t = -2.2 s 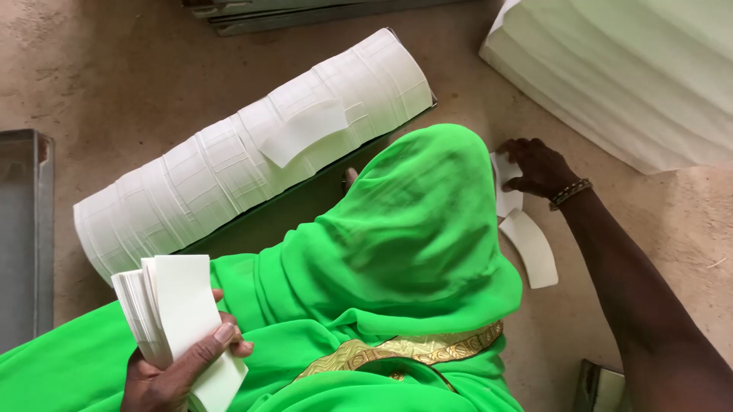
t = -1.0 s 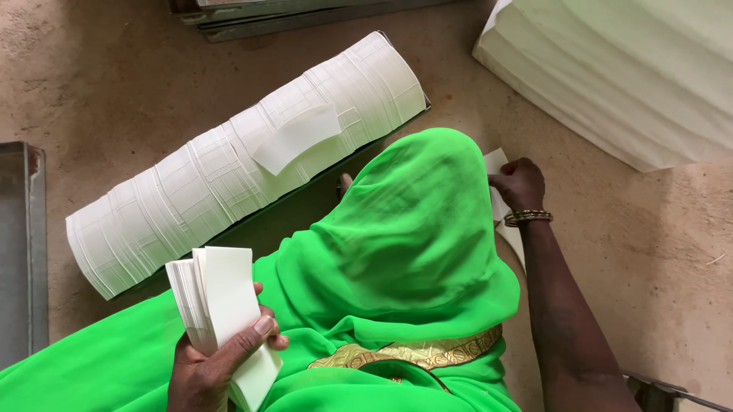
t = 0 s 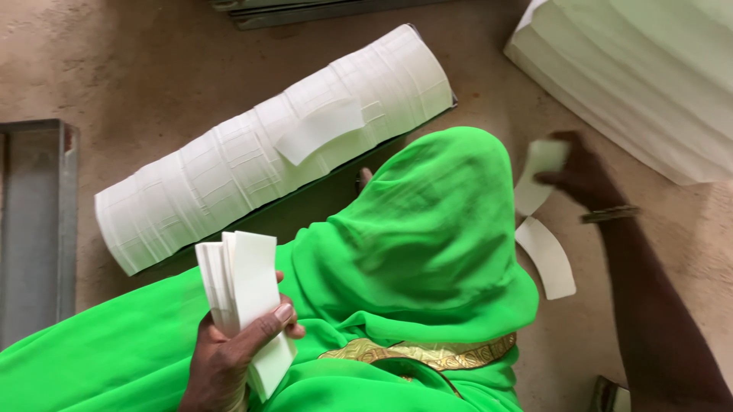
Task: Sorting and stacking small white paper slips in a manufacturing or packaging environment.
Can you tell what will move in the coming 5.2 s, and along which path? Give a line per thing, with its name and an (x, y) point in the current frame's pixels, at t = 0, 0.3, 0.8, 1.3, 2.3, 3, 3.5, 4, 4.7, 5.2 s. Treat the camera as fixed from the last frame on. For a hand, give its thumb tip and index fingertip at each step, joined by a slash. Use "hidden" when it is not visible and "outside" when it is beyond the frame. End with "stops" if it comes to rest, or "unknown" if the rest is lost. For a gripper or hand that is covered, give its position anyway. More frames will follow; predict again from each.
thick stack of white paper slips: (250, 307) (263, 292) (169, 320) (170, 346) (187, 364) (191, 363) (161, 358) (158, 354) (221, 288) (250, 294)
single curved white paper slip: (538, 175) (536, 85) (279, 284) (289, 333) (289, 333) (301, 360) (296, 300) (335, 140) stops
thin bunch of curved white paper slips: (549, 256) (549, 256) (549, 256) (549, 256) (549, 256) (549, 256) (549, 256) (549, 256) (539, 241) (448, 223)
left hand: (284, 313)/(276, 280) (302, 294)/(294, 263) (211, 320)/(212, 288) (215, 352)/(203, 306) (231, 376)/(230, 348) (240, 388)/(235, 371) (213, 364)/(200, 338) (208, 357)/(193, 303) (275, 310)/(266, 262) (287, 304)/(283, 265)
right hand: (540, 176)/(557, 137) (580, 103)/(571, 95) (311, 268)/(305, 254) (321, 294)/(311, 289) (367, 295)/(348, 288) (348, 316)/(351, 319) (364, 263)/(359, 267) (394, 90)/(410, 73) (528, 261)/(554, 244) (484, 238)/(474, 242)

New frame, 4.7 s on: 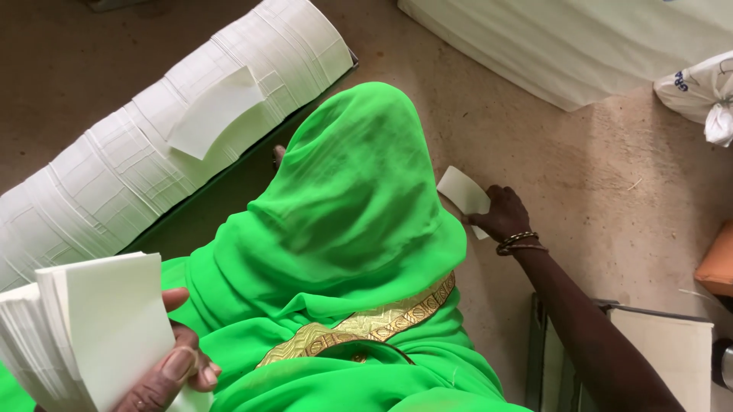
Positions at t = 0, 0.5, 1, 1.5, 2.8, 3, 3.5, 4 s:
thick stack of white paper slips: (103, 343) (126, 348) outside outside outside outside outside outside
thin bunch of curved white paper slips: (467, 199) (349, 208) (263, 368) (272, 376) (257, 395) (256, 397) (257, 400) (259, 404)
left hand: (181, 349)/(164, 295) (175, 348)/(172, 299) outside/(90, 381) outside/(114, 392) outside/(105, 397) outside/(89, 406) outside/(93, 409) outside/(98, 400)
right hand: (465, 219)/(486, 197) (390, 218)/(384, 223) (252, 364)/(258, 373) (277, 367)/(284, 358) (289, 324)/(261, 358) (296, 314)/(265, 354) (288, 306)/(251, 354) (284, 303)/(249, 355)

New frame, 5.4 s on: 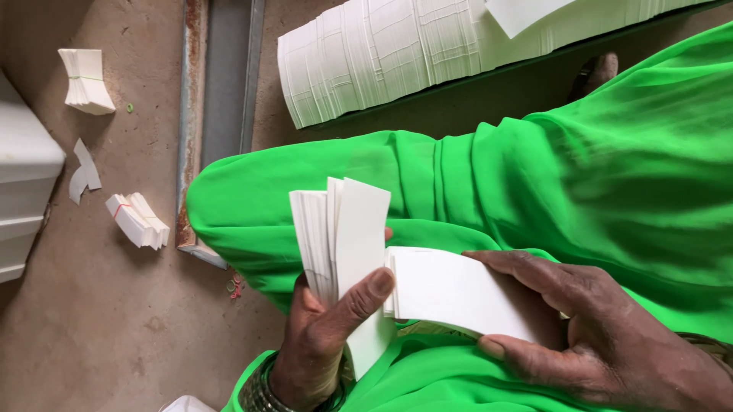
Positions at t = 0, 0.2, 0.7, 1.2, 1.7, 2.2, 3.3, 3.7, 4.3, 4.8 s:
thick stack of white paper slips: (347, 263) (343, 267) (337, 269) (331, 268) (291, 268) (281, 267) (275, 261) (307, 239) (317, 242) (368, 255)
thin bunch of curved white paper slips: (470, 293) (468, 293) (451, 299) (463, 290) (418, 281) (411, 280) (398, 253) (440, 254) (454, 268) (441, 227)
single curved white paper slip: hidden hidden (479, 270) (511, 233) (511, 242) (515, 245) outside outside stops
left hand: (383, 283)/(378, 236) (392, 292)/(381, 232) (387, 295)/(365, 221) (378, 292)/(360, 233) (344, 287)/(309, 220) (331, 287)/(301, 224) (328, 273)/(293, 216) (361, 260)/(339, 204) (360, 258)/(344, 205) (392, 265)/(398, 234)
right hand: (488, 353)/(466, 268) (489, 352)/(465, 264) (521, 321)/(481, 253) (557, 225)/(515, 242) (526, 238)/(518, 245) (529, 234)/(528, 249) outside (484, 258)/(479, 253) (514, 272)/(452, 224) (471, 236)/(447, 205)

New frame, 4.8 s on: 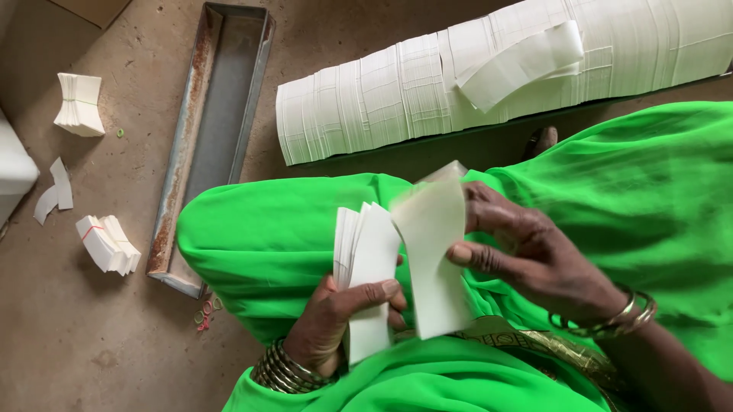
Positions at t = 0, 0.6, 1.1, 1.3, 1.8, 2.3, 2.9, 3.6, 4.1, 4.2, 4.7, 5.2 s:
thick stack of white paper slips: (366, 275) (319, 257) (325, 263) (318, 264) (320, 268) (313, 270) (272, 292) (281, 290) (258, 282) (253, 284) (256, 285) (272, 289)
thin bunch of curved white paper slips: (435, 252) (420, 296) (428, 302) (422, 304) (422, 307) (418, 307) (389, 323) (406, 325) (389, 299) (387, 300) (389, 309) (394, 315)
left hand: (388, 285)/(395, 259) (369, 280)/(351, 232) (361, 291)/(352, 242) (355, 291)/(350, 240) (351, 296)/(345, 244) (354, 301)/(341, 259) (317, 325)/(303, 260) (317, 318)/(314, 259) (312, 310)/(290, 247) (309, 309)/(283, 245) (300, 317)/(280, 253) (319, 317)/(300, 254)
right hand: (461, 261)/(442, 234) (461, 298)/(431, 288) (479, 299)/(479, 313) (490, 301)/(493, 319) (487, 293)/(491, 320) (464, 309)/(438, 282) (419, 295)/(414, 316) (463, 295)/(458, 303) (477, 288)/(460, 299) (483, 291)/(471, 310) (489, 279)/(494, 314) (484, 284)/(477, 318)

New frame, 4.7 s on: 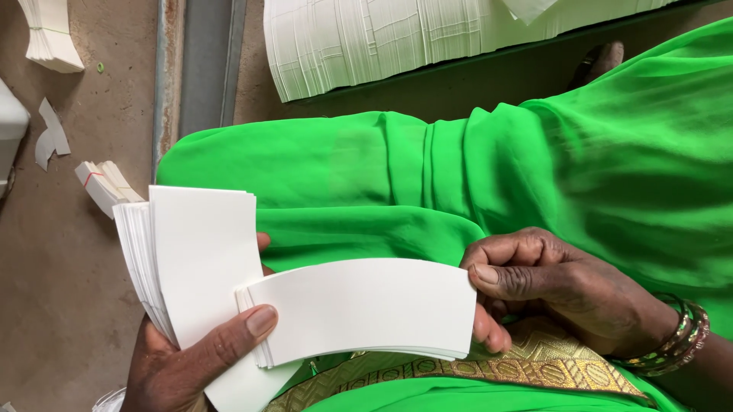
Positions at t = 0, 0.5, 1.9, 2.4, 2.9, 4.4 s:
thick stack of white paper slips: (204, 286) (221, 291) (309, 282) (305, 279) (298, 280) (297, 278)
thin bunch of curved white paper slips: (361, 307) (368, 312) (422, 305) (409, 297) (402, 303) (413, 317)
left hand: (257, 320)/(237, 244) (278, 321)/(258, 245) (350, 308)/(349, 248) (354, 304)/(341, 241) (336, 304)/(324, 246) (346, 311)/(336, 266)
right hand: (480, 267)/(486, 309) (475, 271)/(468, 308) (438, 284)/(426, 293) (446, 244)/(433, 263) (450, 247)/(443, 272) (440, 296)/(406, 282)

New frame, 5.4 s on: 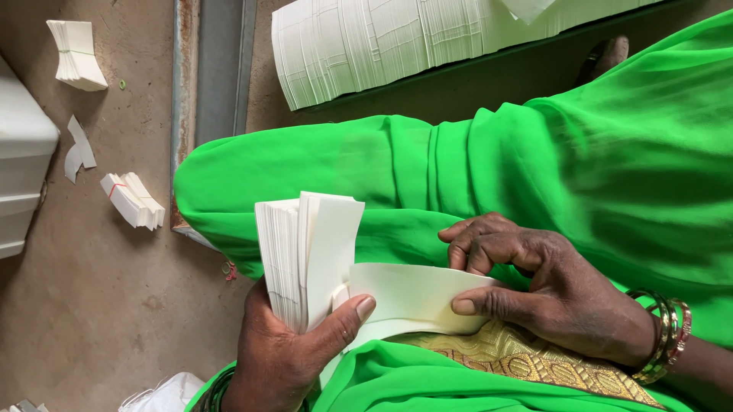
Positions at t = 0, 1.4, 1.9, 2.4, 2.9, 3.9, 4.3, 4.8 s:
thick stack of white paper slips: (309, 277) (294, 274) (296, 277) (286, 281) (288, 279) (309, 275) (290, 272) (301, 272)
thin bunch of curved white paper slips: (412, 301) (436, 291) (429, 295) (421, 300) (417, 293) (439, 303) (430, 293) (432, 291)
left hand: (365, 305)/(351, 267) (352, 312)/(343, 259) (351, 317)/(343, 261) (342, 322)/(326, 264) (345, 311)/(326, 266) (351, 308)/(342, 264) (339, 306)/(325, 249) (351, 309)/(332, 258)
right hand: (458, 311)/(477, 300) (510, 322)/(520, 315) (497, 334)/(507, 322) (492, 304)/(478, 209) (488, 293)/(489, 254) (505, 288)/(469, 275) (504, 334)/(460, 257) (498, 278)/(486, 226)

